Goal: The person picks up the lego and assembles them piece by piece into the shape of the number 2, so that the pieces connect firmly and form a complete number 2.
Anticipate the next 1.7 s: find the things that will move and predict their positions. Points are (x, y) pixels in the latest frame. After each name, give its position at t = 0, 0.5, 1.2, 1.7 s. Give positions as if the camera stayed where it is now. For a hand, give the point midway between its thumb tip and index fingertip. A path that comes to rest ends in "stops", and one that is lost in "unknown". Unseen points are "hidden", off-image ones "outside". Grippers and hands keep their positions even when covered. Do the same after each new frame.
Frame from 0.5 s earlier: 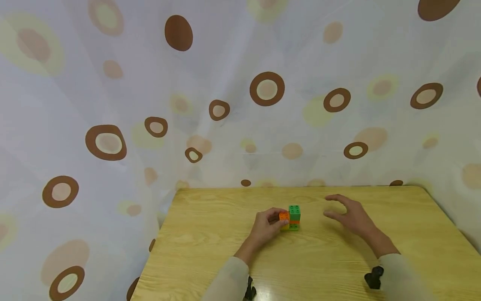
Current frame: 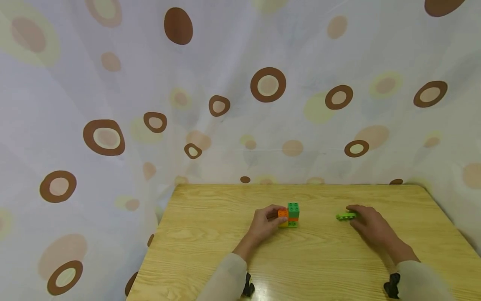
flat lime green lego plate: (346, 217) (339, 217) (343, 216) (320, 200)
right hand: (350, 212) (344, 209) (339, 208) (317, 195)

